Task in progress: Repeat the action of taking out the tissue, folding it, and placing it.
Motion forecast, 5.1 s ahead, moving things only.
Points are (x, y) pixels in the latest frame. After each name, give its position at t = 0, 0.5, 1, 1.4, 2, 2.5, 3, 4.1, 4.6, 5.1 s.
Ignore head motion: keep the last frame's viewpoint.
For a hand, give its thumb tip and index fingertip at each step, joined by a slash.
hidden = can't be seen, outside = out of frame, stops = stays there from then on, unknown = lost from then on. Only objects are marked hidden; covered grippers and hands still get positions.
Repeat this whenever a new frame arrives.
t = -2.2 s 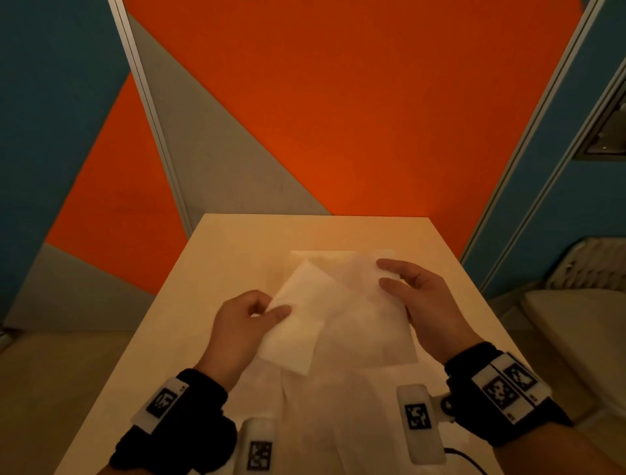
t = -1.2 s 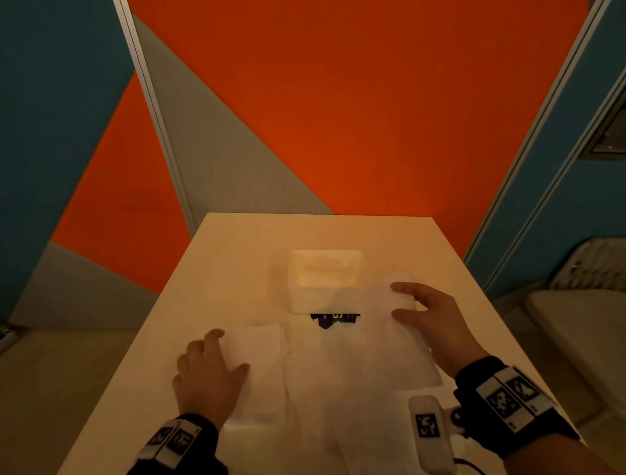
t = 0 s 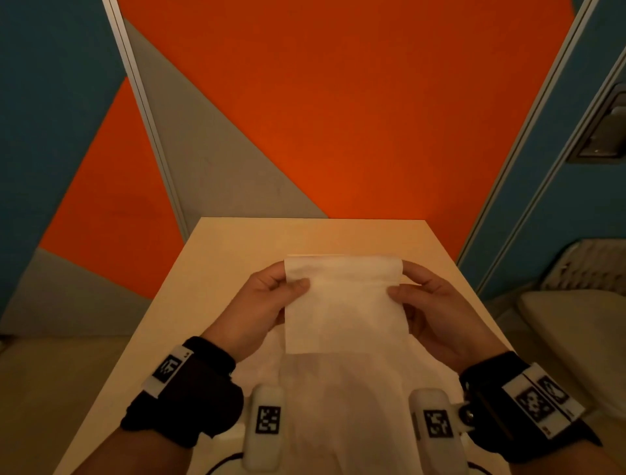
white tissue: (345, 302) (351, 318) (325, 327) (246, 380) (249, 379) (250, 375) hidden hidden hidden hidden
white tissue: hidden hidden hidden (367, 381) (378, 381) (354, 321) (337, 300) (316, 320) (250, 380) (249, 380)
left hand: (307, 278)/(320, 262) (301, 273)/(322, 290) (312, 324)/(323, 294) (243, 377)/(241, 351) (244, 385)/(241, 353) (307, 320)/(315, 350) (301, 279)/(310, 262) (313, 323)/(320, 289) (254, 392)/(249, 351) (248, 389)/(246, 344)
right hand: (386, 290)/(374, 264) (393, 280)/(381, 279) (366, 281)/(364, 265) (384, 386)/(381, 339) (381, 365)/(381, 336) (361, 273)/(355, 284) (373, 276)/(363, 250) (360, 271)/(361, 262) (358, 364)/(373, 345) (359, 368)/(370, 354)

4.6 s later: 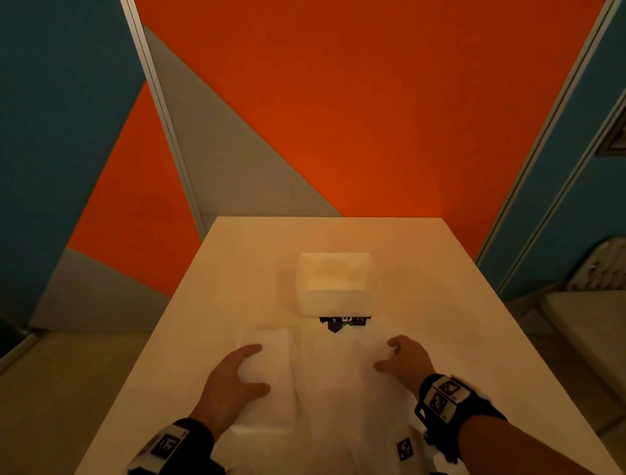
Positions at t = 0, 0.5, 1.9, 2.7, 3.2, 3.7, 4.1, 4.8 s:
white tissue: (350, 377) (350, 376) (338, 300) (314, 315) (262, 377) (261, 378) (265, 377) hidden
white tissue: hidden hidden hidden hidden (411, 368) (408, 363) (398, 371) (352, 308)
left hand: (269, 389)/(264, 348) (263, 385)/(260, 342) (314, 280)/(318, 270) (311, 312)/(314, 285) (264, 373)/(267, 344) (254, 381)/(261, 351) (259, 378)/(263, 344) (316, 296)/(317, 272)
right hand: (372, 364)/(387, 345) (373, 368)/(384, 354) (389, 299)/(373, 281) (385, 324)/(383, 312) (379, 437)/(366, 371) (399, 382)/(394, 354) (397, 350)/(396, 364) (382, 255)/(367, 259)

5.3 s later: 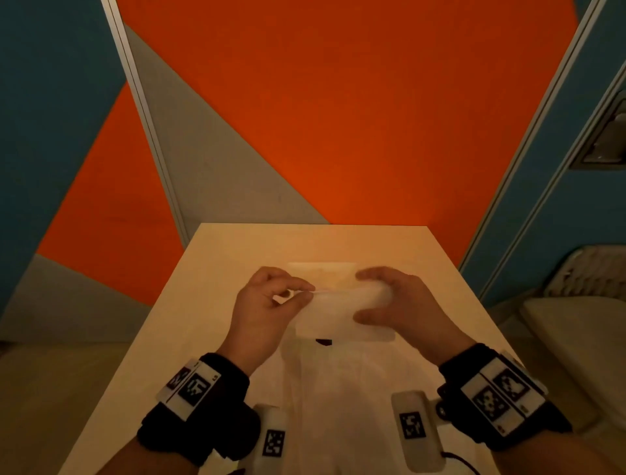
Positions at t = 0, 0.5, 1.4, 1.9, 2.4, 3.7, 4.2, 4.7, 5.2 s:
white tissue: (343, 313) (349, 298) (246, 405) (249, 401) (253, 388) (253, 388) (253, 388) hidden hidden
white tissue: hidden hidden (383, 420) (383, 420) (378, 416) (334, 274) (339, 286) (348, 322) (249, 388)
left hand: (308, 294)/(314, 289) (310, 295)/(321, 276) (246, 401)/(252, 368) (252, 386)/(256, 352) (278, 401)/(273, 352) (289, 262)/(295, 236) (306, 281)/(313, 264) (344, 323)/(362, 293) (254, 374)/(254, 343)
right hand: (354, 316)/(353, 277) (372, 258)/(374, 264) (370, 436)/(359, 373) (370, 435)/(359, 378) (372, 426)/(372, 404) (372, 268)/(367, 234) (391, 257)/(376, 253) (350, 270)/(339, 242) (364, 411)/(366, 368)

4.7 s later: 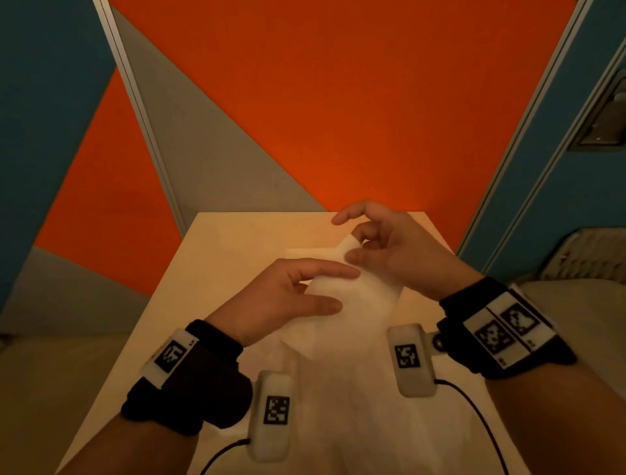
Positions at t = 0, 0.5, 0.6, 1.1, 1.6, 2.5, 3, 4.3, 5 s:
white tissue: (344, 302) (250, 371) (248, 374) (248, 374) (253, 375) hidden hidden hidden hidden
white tissue: hidden (416, 375) (416, 375) (416, 375) (413, 375) (352, 305) (338, 316) (252, 374) (251, 373)
left hand: (340, 302)/(358, 273) (254, 356)/(253, 327) (249, 374)/(248, 341) (249, 382)/(247, 345) (259, 374)/(277, 343) (318, 304)/(316, 262) (314, 306)/(313, 284) (257, 371)/(256, 339) (249, 377)/(245, 335)
right hand: (345, 251)/(334, 223) (362, 391)/(364, 350) (365, 419)/(367, 357) (379, 408)/(378, 361) (389, 431)/(390, 423) (380, 264)/(371, 263) (362, 304)/(358, 275) (362, 395)/(370, 344) (353, 375)/(362, 361)

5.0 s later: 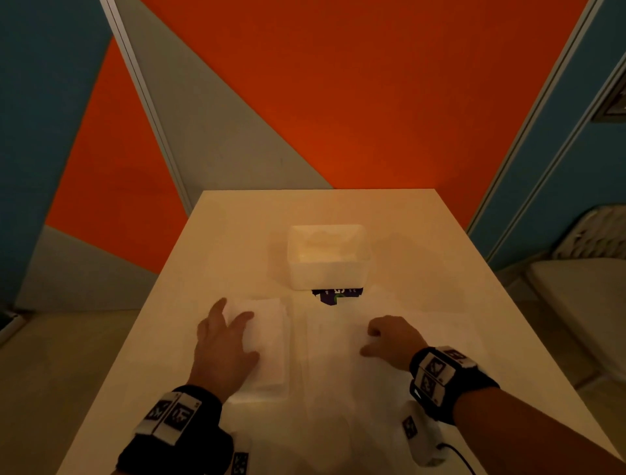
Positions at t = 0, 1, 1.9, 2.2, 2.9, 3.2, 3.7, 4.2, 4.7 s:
white tissue: (381, 353) (347, 262) (361, 280) (355, 311) (249, 349) (253, 348) (256, 346) stops
left hand: (255, 349)/(251, 309) (312, 254)/(323, 236) (320, 281)/(335, 265) (351, 318)/(374, 293) (247, 355)/(246, 322) (255, 350)/(253, 317) (256, 343)/(255, 308) (267, 335)/(254, 296) (294, 358)/(280, 313)
right hand: (358, 349)/(367, 335) (388, 253)/(378, 228) (394, 246)/(402, 222) (353, 269)/(350, 243) (370, 379)/(362, 329) (369, 378)/(367, 329) (370, 377)/(368, 332) (370, 377)/(368, 332) (374, 362)/(372, 342)

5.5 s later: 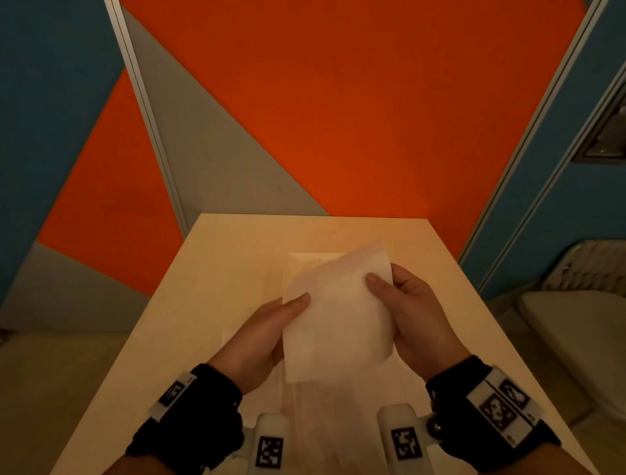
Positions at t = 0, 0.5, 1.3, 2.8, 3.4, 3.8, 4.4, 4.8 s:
white tissue: (338, 318) (345, 290) (356, 333) (253, 379) (253, 379) (253, 379) hidden hidden
white tissue: hidden hidden hidden (390, 385) (380, 364) (343, 320) (344, 299) (349, 312)
left hand: (310, 298)/(326, 299) (294, 284)/(311, 273) (335, 337)/(348, 312) (274, 372)/(264, 333) (297, 374)/(270, 336) (296, 305)/(326, 336) (302, 285)/(315, 268) (309, 292)/(320, 284)
right hand: (368, 275)/(356, 265) (389, 285)/(373, 268) (371, 294)/(362, 248) (384, 375)/(382, 343) (355, 327)/(359, 333) (364, 273)/(353, 269) (388, 289)/(380, 275) (405, 283)/(391, 284)

